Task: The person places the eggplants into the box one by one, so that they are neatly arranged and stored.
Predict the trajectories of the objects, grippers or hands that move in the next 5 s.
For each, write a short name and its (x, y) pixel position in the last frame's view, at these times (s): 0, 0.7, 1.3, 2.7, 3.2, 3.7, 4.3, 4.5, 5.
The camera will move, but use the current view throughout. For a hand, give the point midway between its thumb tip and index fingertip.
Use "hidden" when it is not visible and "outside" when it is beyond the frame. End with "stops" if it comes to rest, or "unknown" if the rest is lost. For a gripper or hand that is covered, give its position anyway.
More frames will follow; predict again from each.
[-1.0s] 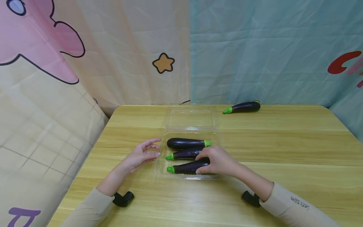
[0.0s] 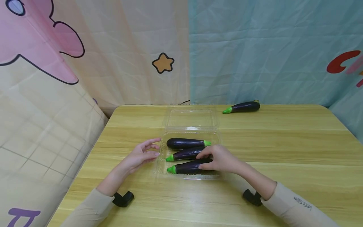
right hand: (197, 165) (213, 144) (231, 131) (254, 113) (253, 107) (251, 104) (248, 104) stops

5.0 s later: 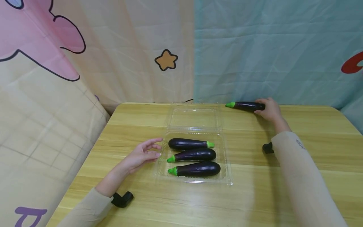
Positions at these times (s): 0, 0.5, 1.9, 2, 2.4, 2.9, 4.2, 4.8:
dark purple eggplant with green stem: (247, 106) (246, 108) (246, 117) (247, 117) (249, 119) (247, 121) (219, 136) (200, 146)
right hand: (255, 106) (253, 109) (255, 118) (256, 119) (258, 120) (257, 123) (230, 137) (211, 147)

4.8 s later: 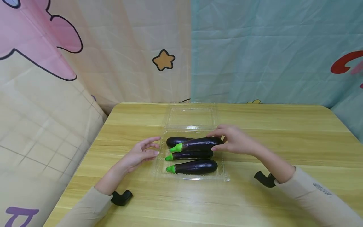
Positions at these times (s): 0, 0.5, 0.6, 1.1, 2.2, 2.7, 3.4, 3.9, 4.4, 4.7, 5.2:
dark purple eggplant with green stem: (197, 144) (192, 153) (191, 154) (190, 155) stops
right hand: (208, 145) (201, 152) (200, 153) (199, 155) (200, 153) (207, 142) (221, 127) (223, 127) (221, 127) stops

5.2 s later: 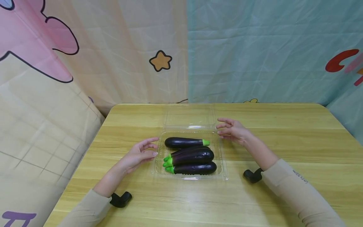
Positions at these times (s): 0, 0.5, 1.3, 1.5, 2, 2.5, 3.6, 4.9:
clear plastic box with hinged lid: (189, 114) (190, 107) (189, 104) (189, 104) (190, 111) (189, 122) (189, 143) (190, 148)
left hand: (156, 147) (156, 147) (156, 147) (155, 146) (156, 144) (154, 143) (152, 139) (153, 143)
right hand: (218, 126) (218, 126) (218, 127) (219, 128) (219, 129) (218, 130) stops

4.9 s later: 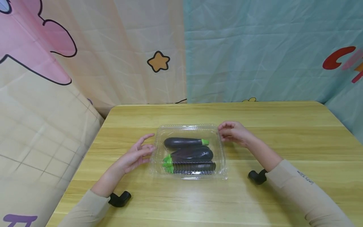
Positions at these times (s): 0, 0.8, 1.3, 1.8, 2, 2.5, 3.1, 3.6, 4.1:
left hand: (152, 143) (154, 145) (154, 145) (153, 146) (152, 147) (152, 156) stops
right hand: (218, 132) (221, 138) (222, 150) (222, 156) stops

